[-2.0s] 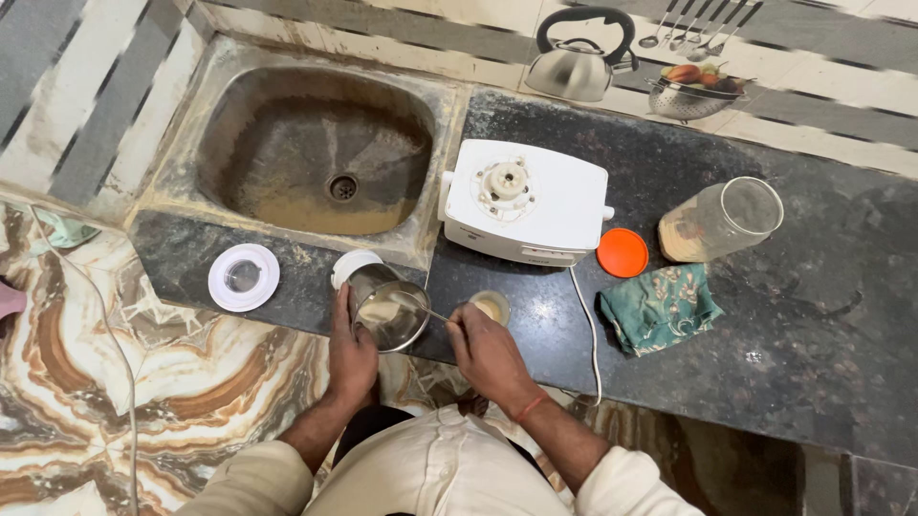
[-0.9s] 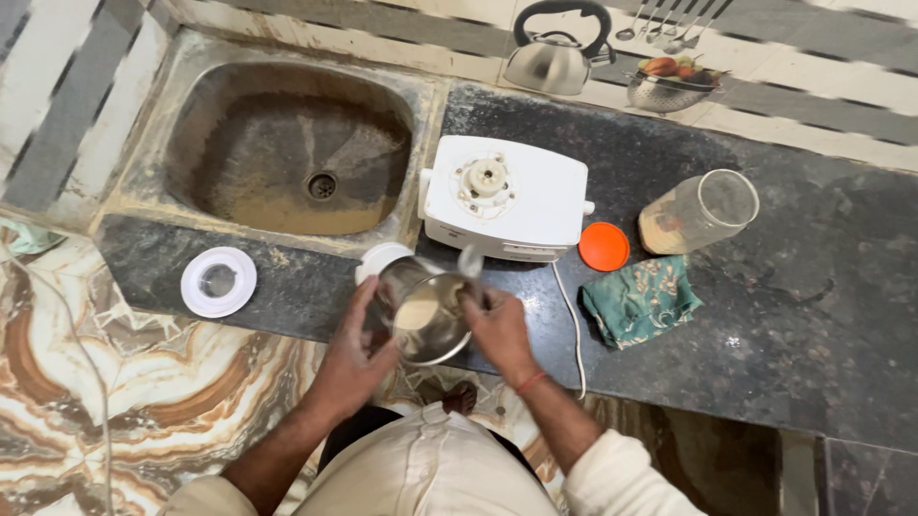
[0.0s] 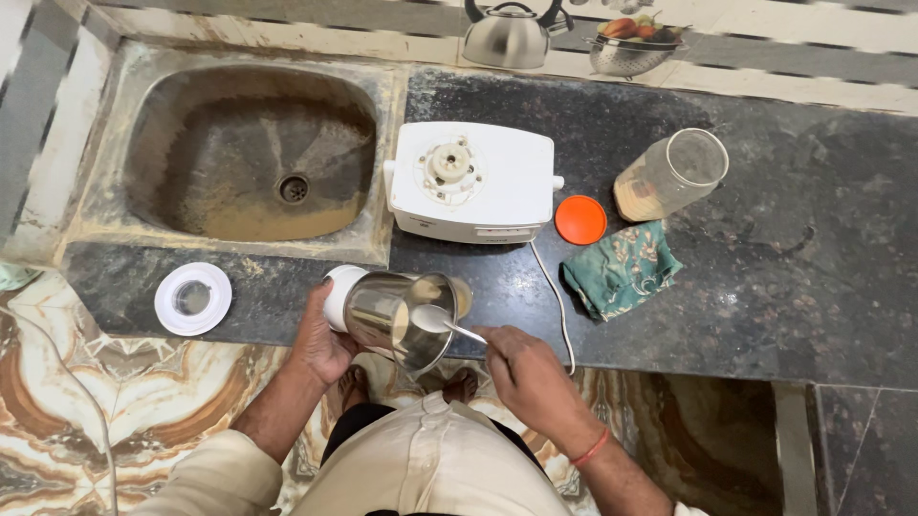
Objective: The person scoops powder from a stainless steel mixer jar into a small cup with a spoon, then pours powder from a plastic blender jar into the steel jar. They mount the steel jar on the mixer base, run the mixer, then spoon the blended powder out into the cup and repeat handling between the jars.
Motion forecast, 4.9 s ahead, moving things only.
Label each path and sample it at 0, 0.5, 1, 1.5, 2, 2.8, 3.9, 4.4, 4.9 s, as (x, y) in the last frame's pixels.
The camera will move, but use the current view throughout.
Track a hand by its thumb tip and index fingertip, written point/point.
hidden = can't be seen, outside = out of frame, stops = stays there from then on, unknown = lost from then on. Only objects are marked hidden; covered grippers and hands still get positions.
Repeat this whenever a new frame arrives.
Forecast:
stainless steel mixer jar: (392, 314) (409, 313) (401, 306) (392, 294) (366, 299) (416, 318) (383, 302) (343, 319) (391, 314)
metal spoon: (450, 327) (460, 324) (448, 324) (456, 308) (469, 304) hidden (471, 307) (465, 304) (447, 314)
left hand: (329, 281)/(357, 282) (345, 275)/(363, 276) (334, 274)/(359, 278) (326, 278)/(357, 277) (301, 295)/(333, 292) (348, 279)/(361, 263) (316, 287)/(353, 284) (303, 295)/(348, 284) (325, 283)/(363, 278)
right hand: (492, 351)/(477, 332) (471, 330)/(463, 315) (472, 332)/(465, 324) (492, 324)/(483, 313) (491, 324)/(491, 309) (477, 327)/(474, 314) (504, 324)/(496, 313) (497, 331)/(486, 315) (479, 336)/(478, 318)

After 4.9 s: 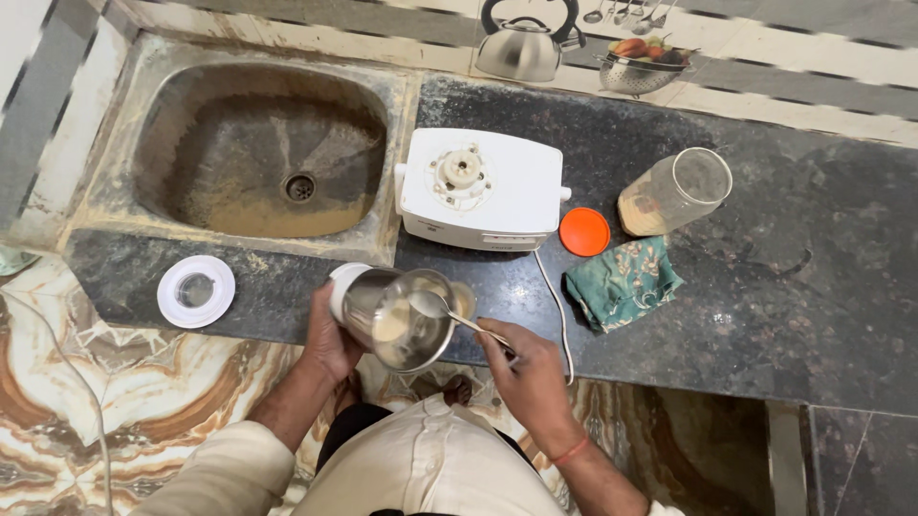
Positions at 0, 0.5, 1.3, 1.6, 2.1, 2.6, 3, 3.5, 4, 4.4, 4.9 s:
stainless steel mixer jar: (396, 314) (426, 315) (392, 306) (381, 304) (399, 301) (435, 296) (438, 301) (446, 303) (449, 301) (406, 285) (361, 312)
metal spoon: (453, 317) (471, 337) (471, 319) (482, 315) (514, 303) (509, 317) (498, 327) (494, 329) (496, 326) (533, 303) (332, 287)
left hand: (333, 279)/(370, 276) (372, 270)/(366, 263) (330, 282)/(362, 283) (315, 289)/(349, 284) (339, 287)/(338, 267) (396, 295)/(356, 239) (424, 331)/(385, 259) (440, 352)/(417, 282) (432, 349)/(411, 281) (312, 258)/(351, 261) (257, 270)/(313, 280)
right hand: (483, 339)/(483, 322) (475, 341)/(471, 331) (506, 335)/(495, 327) (508, 332)/(507, 318) (531, 337)/(529, 319) (503, 355)/(500, 335) (489, 360)/(493, 358) (479, 360)/(483, 362) (479, 352)/(482, 351) (513, 328)/(509, 326) (306, 312)/(330, 292)

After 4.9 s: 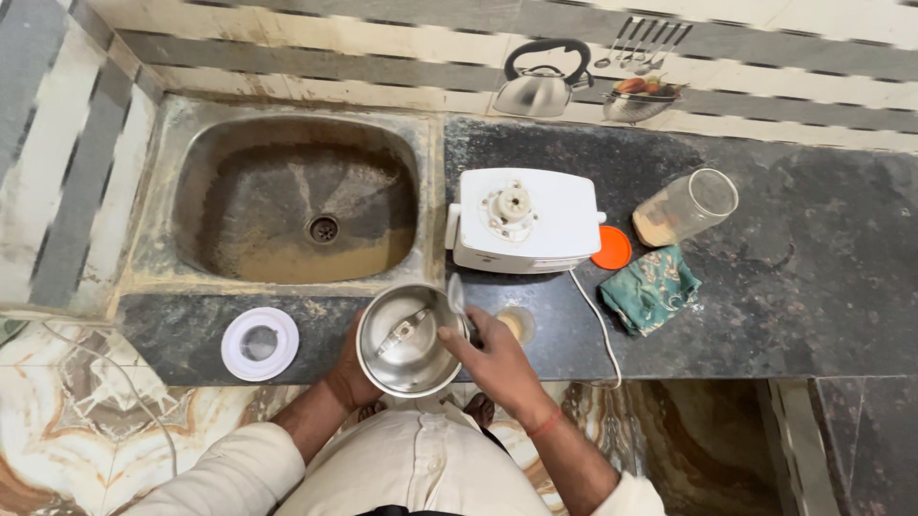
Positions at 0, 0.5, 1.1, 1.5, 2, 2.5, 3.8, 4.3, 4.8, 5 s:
stainless steel mixer jar: (409, 340) (377, 317) (375, 322) (412, 312) stops
metal spoon: (460, 310) (412, 289) (511, 309) (526, 317) (526, 333) (521, 325) (594, 298) (625, 290) (770, 195) (755, 188)
small clear cup: (514, 325) (514, 325) (500, 331) (507, 330) (507, 330) (507, 330) (563, 320) (588, 313) stops
left hand: (366, 303)/(418, 308) (331, 316)/(338, 309) (353, 332)/(349, 318) (357, 333)/(353, 321) (359, 330)/(358, 325) (359, 331)/(361, 331) (400, 339)/(404, 322) (407, 336)/(395, 331) (424, 393)/(418, 385) (432, 395)/(422, 386)
right hand: (446, 334)/(453, 315) (416, 315)/(414, 299) (496, 321)/(507, 317) (526, 337)/(527, 338) (529, 355)/(531, 347) (524, 347)/(525, 342) (585, 320)/(591, 327) (614, 304)/(622, 314) (738, 198)/(746, 222) (721, 203)/(739, 220)

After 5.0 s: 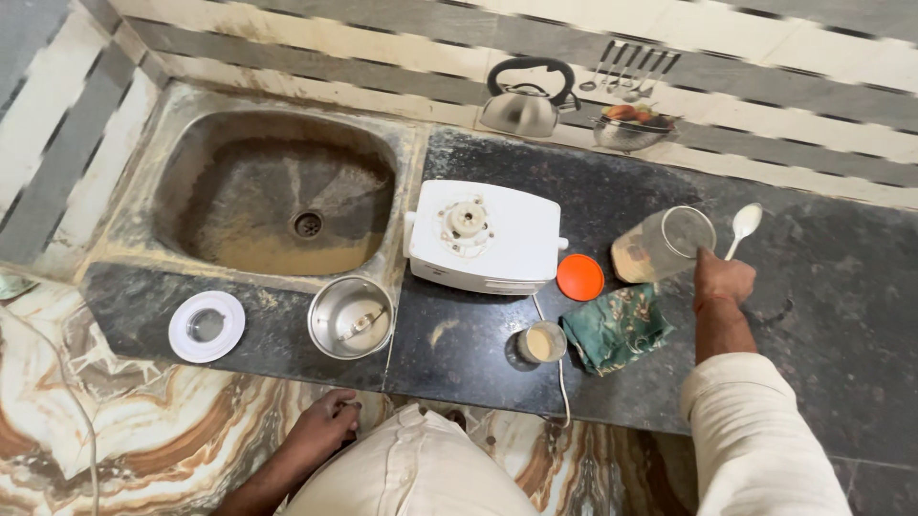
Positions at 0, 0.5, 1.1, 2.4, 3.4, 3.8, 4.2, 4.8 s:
metal spoon: (739, 236) (750, 237) (400, 312) (308, 362) (329, 348) (355, 345) (344, 343) (310, 359)
large clear plastic jar: (663, 245) (648, 234) (305, 322) (300, 348) (301, 327) (277, 309) (266, 309) (288, 335)
left hand: (356, 407)/(355, 395) (323, 376)/(340, 360) (215, 291)/(281, 289) (213, 320)/(252, 286) (210, 298)/(267, 297) (188, 295)/(246, 293) (175, 300)/(234, 299) (202, 299)/(253, 296)
right hand: (699, 248)/(720, 269) (705, 259)/(706, 269) (367, 343)/(375, 352) (317, 384)/(324, 352) (357, 373)/(359, 357) (382, 378)/(385, 361) (363, 388)/(358, 355) (328, 394)/(329, 372)

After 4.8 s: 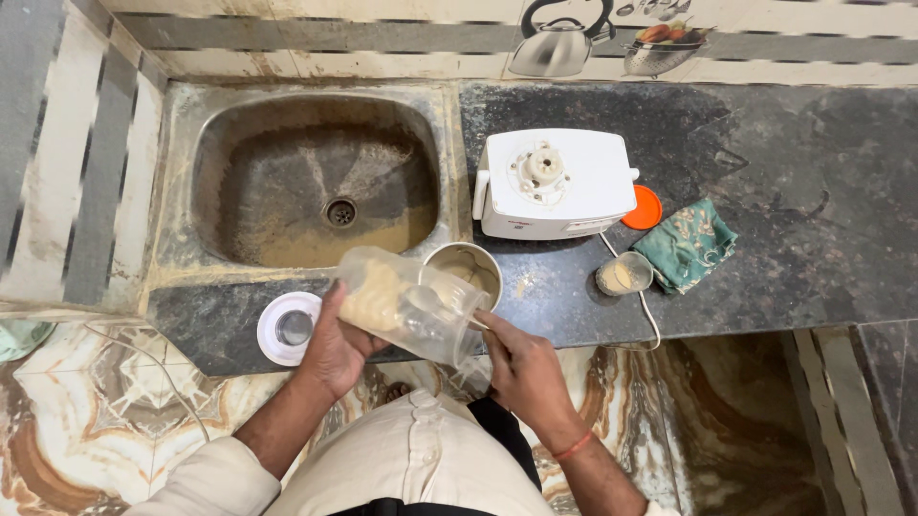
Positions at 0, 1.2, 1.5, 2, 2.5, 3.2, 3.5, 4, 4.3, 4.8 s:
metal spoon: (462, 315) (485, 300) (492, 294) (461, 315) (447, 330) (494, 296) (485, 301) (624, 250) (661, 236) (649, 210)
large clear plastic jar: (410, 305) (390, 290) (369, 287) (393, 304) (437, 328) (368, 288) (316, 307) (323, 272) (399, 255) (522, 258)
left hand: (340, 281)/(370, 275) (316, 279)/(360, 271) (301, 287)/(343, 279) (317, 288)/(362, 279) (367, 303)/(370, 269) (307, 293)/(350, 282) (307, 300)/(374, 295) (309, 281)/(378, 269) (377, 264)/(436, 252) (477, 261)/(517, 248)
right hand: (491, 342)/(482, 323) (532, 326)/(519, 307) (524, 333)/(518, 305) (504, 340)/(494, 319) (464, 360)/(462, 326) (541, 330)/(532, 306) (521, 341)/(506, 306) (655, 279)/(651, 264) (688, 242)/(685, 235) (684, 209)/(668, 204)

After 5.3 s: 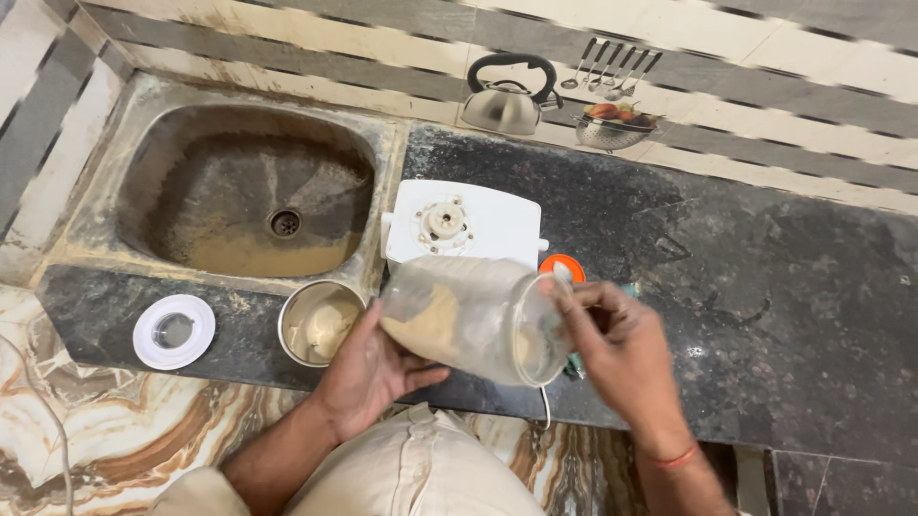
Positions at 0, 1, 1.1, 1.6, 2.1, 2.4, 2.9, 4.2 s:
large clear plastic jar: (475, 318) (637, 231) (634, 232) (607, 239) stops
round white lid: (174, 331) (177, 324) (177, 323) (192, 306) (285, 323) (293, 317) (308, 311) (328, 316)
left hand: (377, 298)/(430, 305) (212, 348)/(184, 335) (205, 345)/(183, 332) (195, 314)/(195, 312) (245, 325)/(253, 330) (240, 317)/(252, 304) (279, 300)/(289, 282) (278, 297)/(293, 292)
right hand: (569, 305)/(560, 307) (689, 220)/(687, 241) (678, 228)/(680, 248) (441, 315)/(443, 304) (233, 382)/(268, 266) (260, 368)/(267, 280) (263, 371)/(262, 284) (282, 371)/(273, 296)

